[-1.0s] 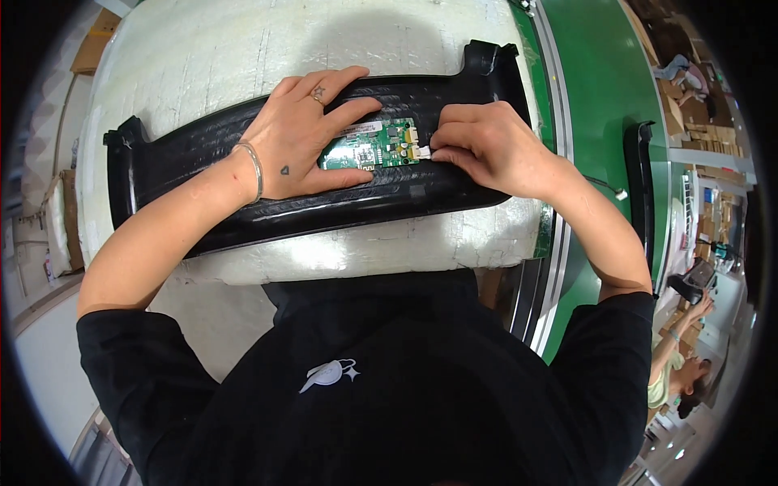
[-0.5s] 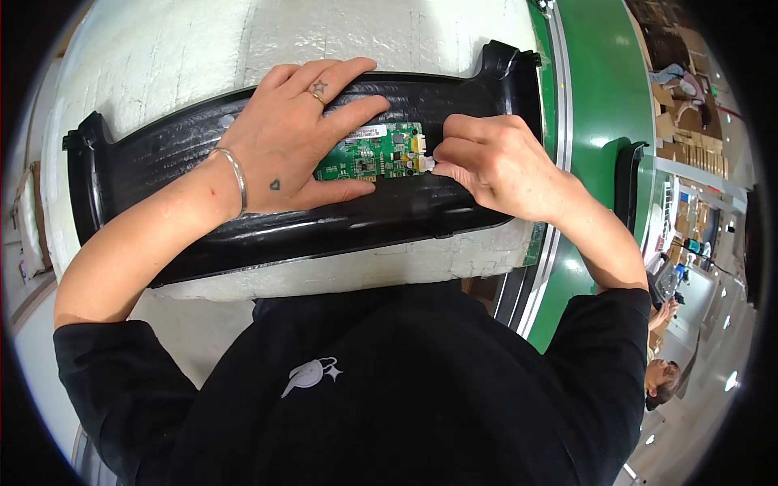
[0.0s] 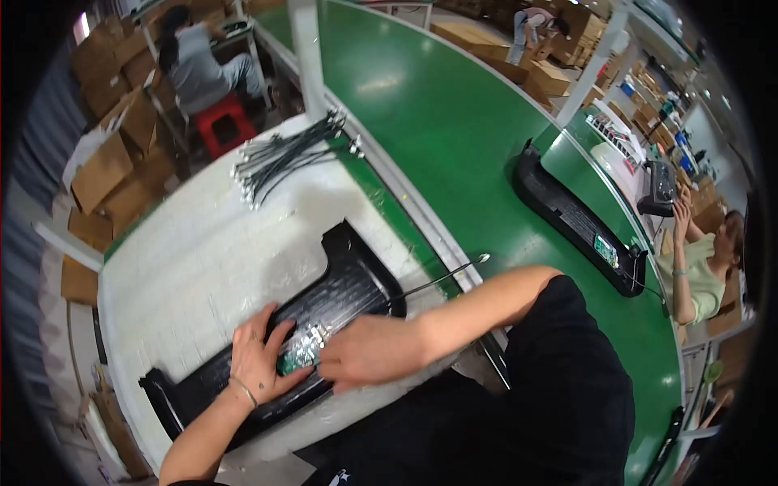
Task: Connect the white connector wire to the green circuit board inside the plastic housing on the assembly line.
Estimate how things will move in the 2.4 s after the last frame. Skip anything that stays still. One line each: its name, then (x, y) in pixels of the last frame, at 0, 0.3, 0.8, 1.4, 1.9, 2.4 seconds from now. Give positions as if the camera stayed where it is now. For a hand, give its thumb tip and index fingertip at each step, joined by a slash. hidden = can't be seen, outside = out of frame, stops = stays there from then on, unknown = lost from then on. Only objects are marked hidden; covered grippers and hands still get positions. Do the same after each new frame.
black plastic housing with green circuit board: (292, 350) (324, 317) (493, 99) (434, 77) (437, 119) hidden
black wire with white connectors: (407, 293) (450, 250) (584, 166) hidden hidden hidden
left hand: (307, 369)/(289, 324) (311, 339)/(307, 281) (386, 315)/(385, 279) (413, 301)/(406, 270) (398, 297)/(395, 261) (384, 296)/(386, 267)
right hand: (349, 381)/(345, 365) (396, 342)/(389, 334) (524, 147)/(527, 131) (418, 83)/(407, 61) (426, 364)/(417, 356) (449, 339)/(460, 324)

